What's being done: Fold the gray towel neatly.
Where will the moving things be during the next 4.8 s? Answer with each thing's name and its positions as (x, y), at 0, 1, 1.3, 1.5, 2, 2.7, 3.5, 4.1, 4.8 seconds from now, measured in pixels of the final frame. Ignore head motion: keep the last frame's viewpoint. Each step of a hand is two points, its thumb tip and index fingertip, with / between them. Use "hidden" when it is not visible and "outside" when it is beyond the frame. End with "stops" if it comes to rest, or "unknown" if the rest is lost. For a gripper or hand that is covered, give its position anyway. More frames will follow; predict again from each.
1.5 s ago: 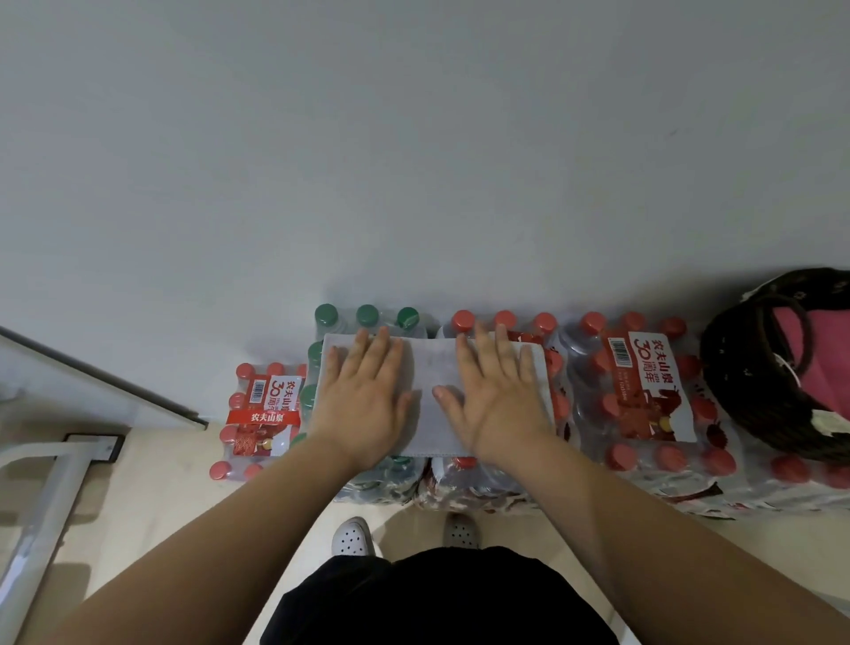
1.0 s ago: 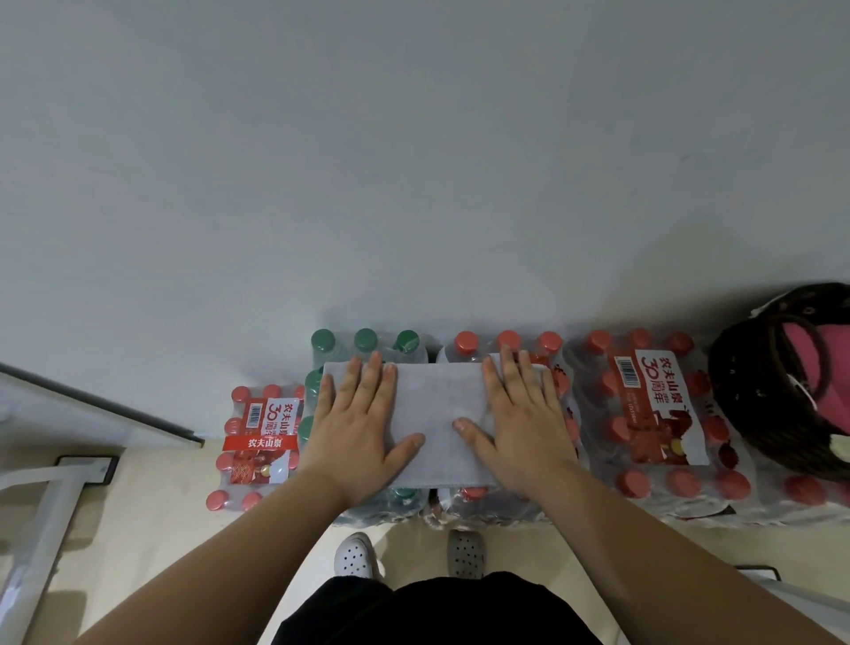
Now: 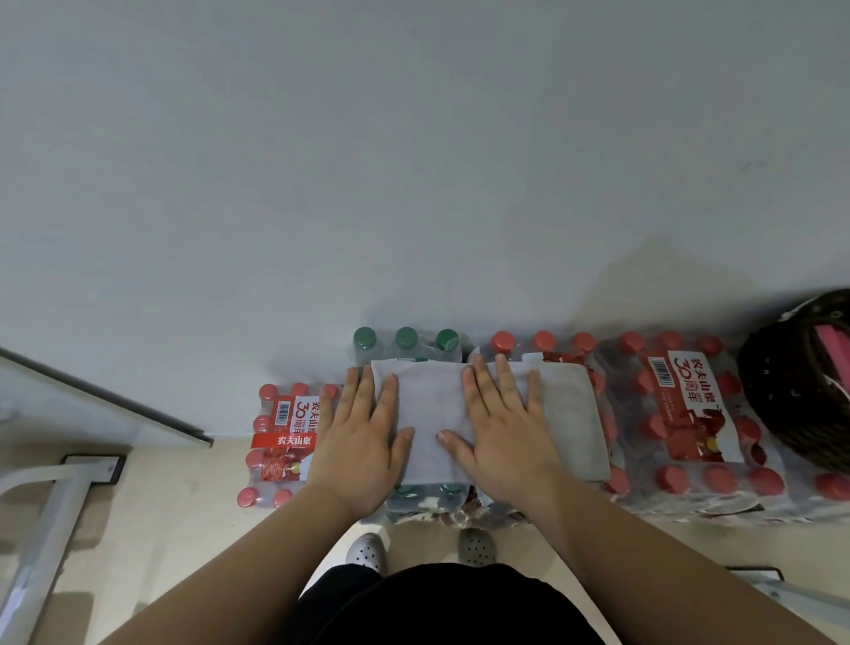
gray towel: (458, 423) (526, 421) (546, 402) (551, 409) (563, 419) (558, 415) (534, 412) (550, 401) (554, 403)
left hand: (410, 421)/(389, 367) (503, 400)/(509, 313) (602, 424)/(602, 351) (608, 430)/(608, 393) (595, 439)/(557, 362) (576, 431)/(540, 361) (514, 392)/(495, 385) (536, 380)/(527, 347) (575, 405)/(547, 346)
right hand: (439, 426)/(469, 364) (559, 404)/(568, 356) (638, 400)/(605, 372) (638, 398)/(606, 375) (593, 414)/(590, 381) (576, 431)/(565, 367) (535, 415)/(544, 354) (564, 443)/(565, 363) (573, 443)/(564, 375)

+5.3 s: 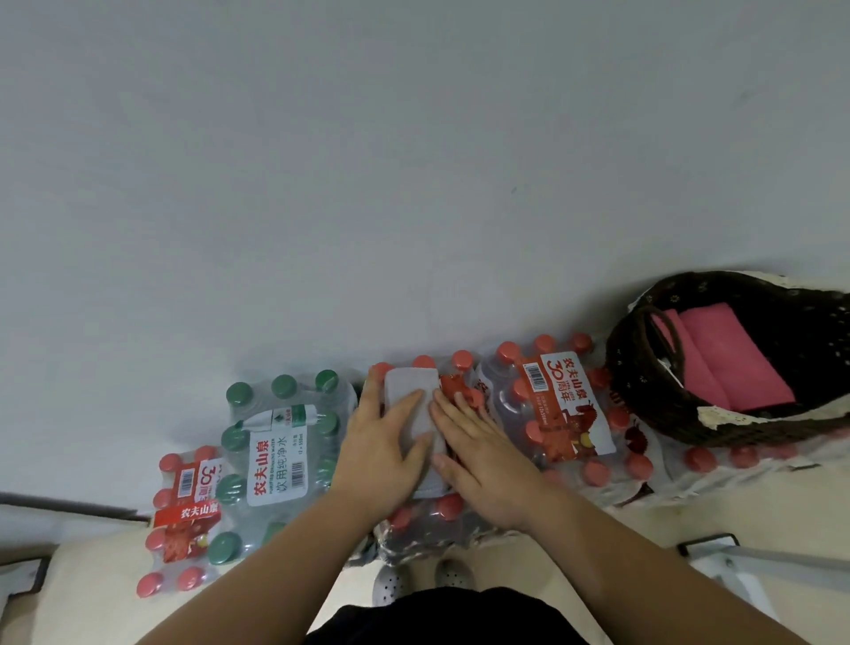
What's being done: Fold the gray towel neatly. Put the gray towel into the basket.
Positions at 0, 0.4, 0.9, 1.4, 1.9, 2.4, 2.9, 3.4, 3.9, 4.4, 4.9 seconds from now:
gray towel: (416, 428) (418, 433) (506, 390) (769, 321) (786, 360) (763, 355) (787, 364) (775, 354) (775, 359) (771, 358) (783, 349)
left hand: (430, 430)/(421, 385) (440, 445)/(427, 369) (529, 393)/(509, 310) (796, 326)/(774, 238) (769, 389)/(740, 318) (766, 412)/(729, 334) (752, 391)/(728, 325) (754, 382)/(727, 325) (751, 381)/(725, 322) (759, 381)/(729, 321) outside/(829, 398)
right hand: (431, 453)/(430, 398) (427, 454)/(433, 400) (515, 374)/(514, 317) (765, 297)/(769, 250) (799, 332)/(761, 320) (778, 336)/(749, 321) (800, 354)/(756, 328) (742, 354)/(740, 320) (814, 373)/(765, 323) (803, 369)/(757, 321) (830, 456)/(838, 406)

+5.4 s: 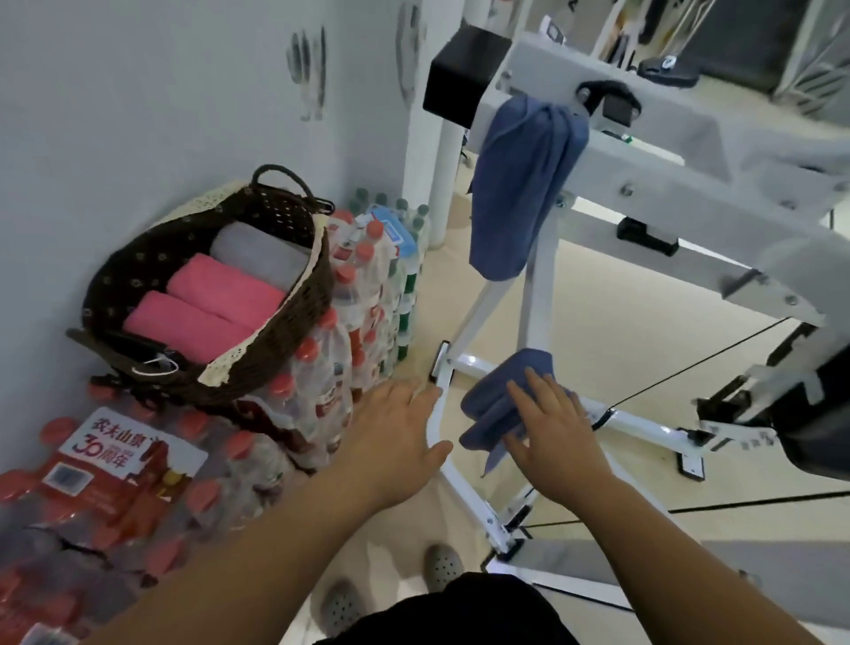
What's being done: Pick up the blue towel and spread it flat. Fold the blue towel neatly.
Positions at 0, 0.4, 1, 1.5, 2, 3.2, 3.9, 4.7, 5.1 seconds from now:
blue towel: (505, 396) (540, 385) (551, 398) (518, 569) outside outside outside outside outside
left hand: (452, 434)/(439, 377) (545, 428)/(530, 423) (525, 422)/(522, 430) (345, 620)/(349, 615) outside outside outside outside outside
right hand: (504, 430)/(510, 379) (550, 447)/(560, 394) (548, 427)/(540, 402) (404, 555)/(408, 547) outside (239, 555)/(233, 556) (122, 528)/(120, 530) (35, 582)/(38, 496) (33, 554)/(65, 453)

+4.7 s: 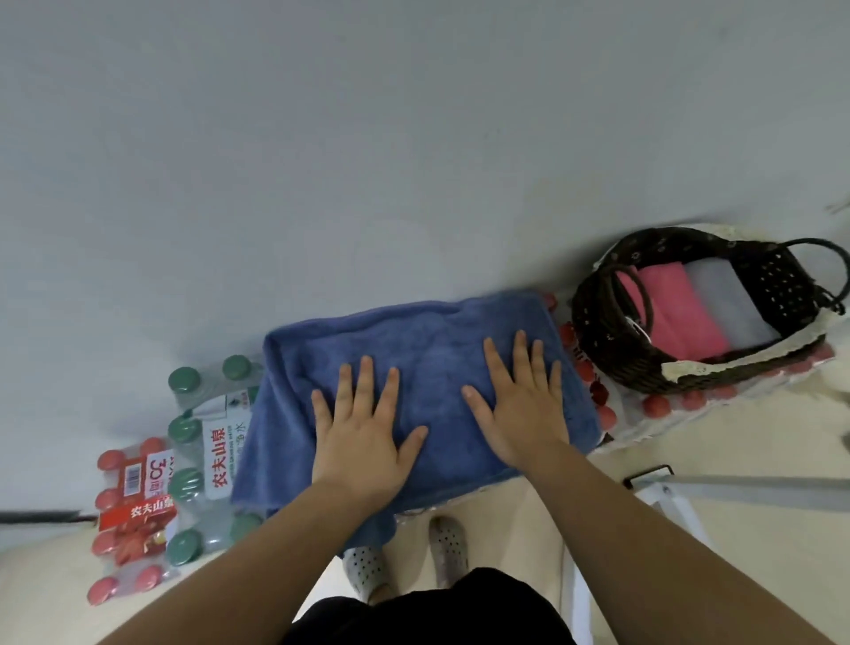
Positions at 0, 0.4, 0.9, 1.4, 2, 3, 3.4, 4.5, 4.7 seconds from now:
blue towel: (422, 399) (437, 398) (437, 398) (434, 405) (377, 424) (339, 430) (342, 438) (286, 433) (295, 432)
left hand: (423, 421)/(390, 363) (429, 402)/(403, 348) (319, 481)/(269, 475) (228, 455)/(235, 459) (174, 415)/(152, 426) (193, 462)/(180, 438) (132, 488)/(145, 498) (87, 567)/(89, 565) (92, 566)/(86, 583)
right hand: (469, 386)/(492, 338) (485, 371)/(518, 326) (398, 405)/(399, 346) (398, 407)/(395, 346) (368, 414)/(374, 352) (200, 403)/(190, 404) (113, 395)/(153, 345) (46, 401)/(94, 355) (68, 382)/(98, 347)

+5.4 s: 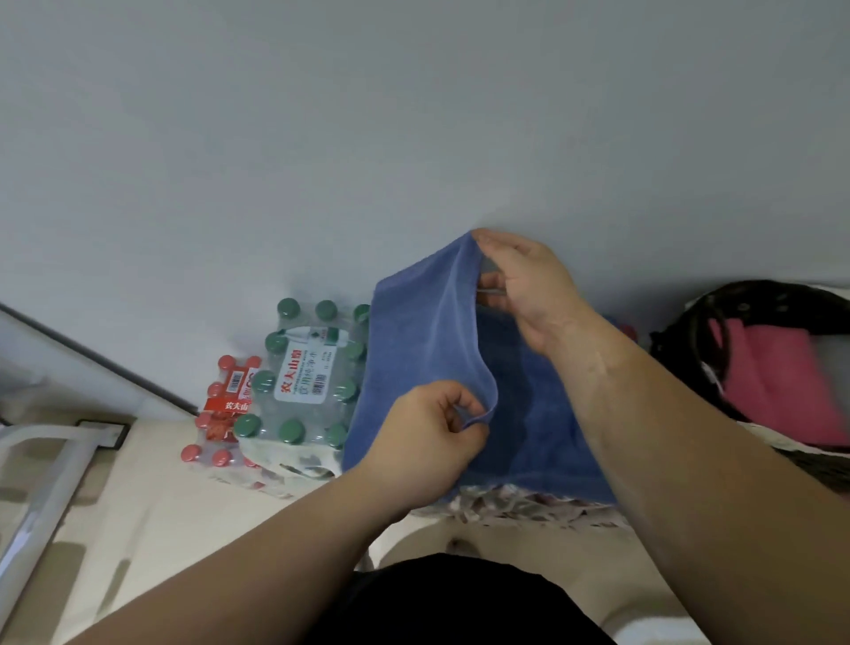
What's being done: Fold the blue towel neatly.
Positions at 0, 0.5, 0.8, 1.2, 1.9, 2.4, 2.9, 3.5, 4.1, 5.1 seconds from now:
blue towel: (458, 372) (489, 396) (495, 382) (504, 398) (508, 380) (473, 390) (340, 388) (328, 388) (339, 388) (344, 390)
left hand: (478, 425)/(476, 427) (504, 434)/(504, 446) (541, 430)/(539, 439) (578, 445)/(564, 456) (395, 457)/(385, 467) (355, 473)/(346, 467) (209, 467)/(216, 464) (234, 421)/(219, 412) (413, 461)/(380, 465) (393, 477)/(392, 473)
right hand: (477, 241)/(464, 248) (491, 332)/(499, 322) (525, 290)/(522, 281) (538, 337)/(567, 314) (373, 357)/(397, 339) (338, 352)/(382, 308) (199, 357)/(256, 317) (397, 375)/(440, 343) (416, 372)/(437, 327) (403, 365)/(419, 325)

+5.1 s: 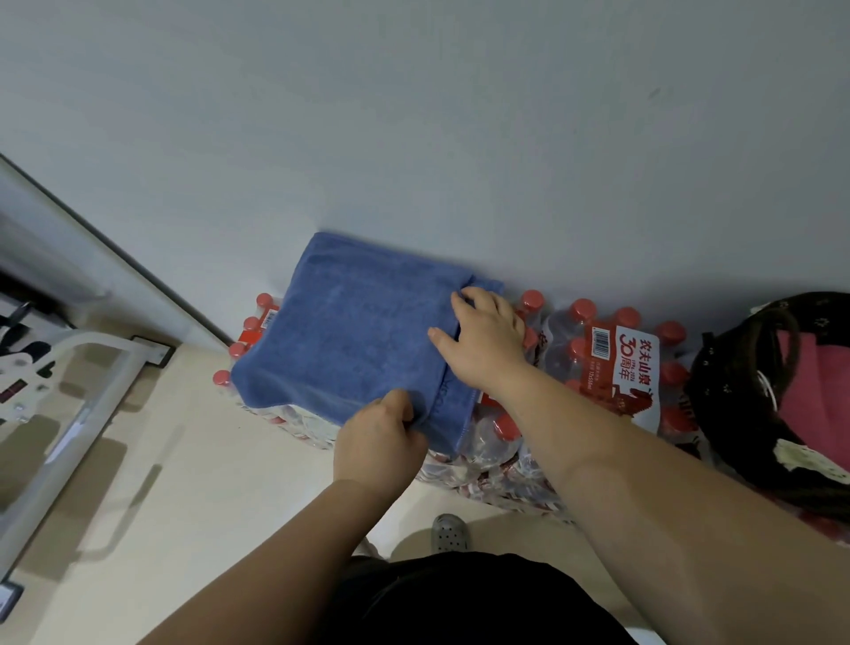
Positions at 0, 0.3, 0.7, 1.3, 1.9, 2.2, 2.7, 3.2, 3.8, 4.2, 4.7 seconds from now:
blue towel: (369, 339) (371, 338) (377, 340) (381, 339) (383, 343) (368, 346) (353, 363) (358, 367) (369, 374) (361, 374) (357, 386)
left hand: (404, 432)/(403, 427) (413, 443)/(417, 440) (446, 437)/(440, 448) (456, 443)/(450, 454) (346, 352)/(333, 296) (332, 381)/(320, 316) (286, 400)/(300, 371) (327, 351)/(326, 296) (317, 311)/(320, 306) (309, 306)/(302, 306) (283, 325)/(290, 334)
right hand: (431, 325)/(455, 289) (456, 295)/(473, 259) (474, 346)/(485, 303) (466, 346)/(492, 305) (408, 332)/(445, 288) (390, 355)/(434, 304) (377, 393)/(423, 352) (396, 365)/(444, 326) (446, 345)/(452, 342) (447, 356)/(449, 355) (444, 373)/(442, 355)

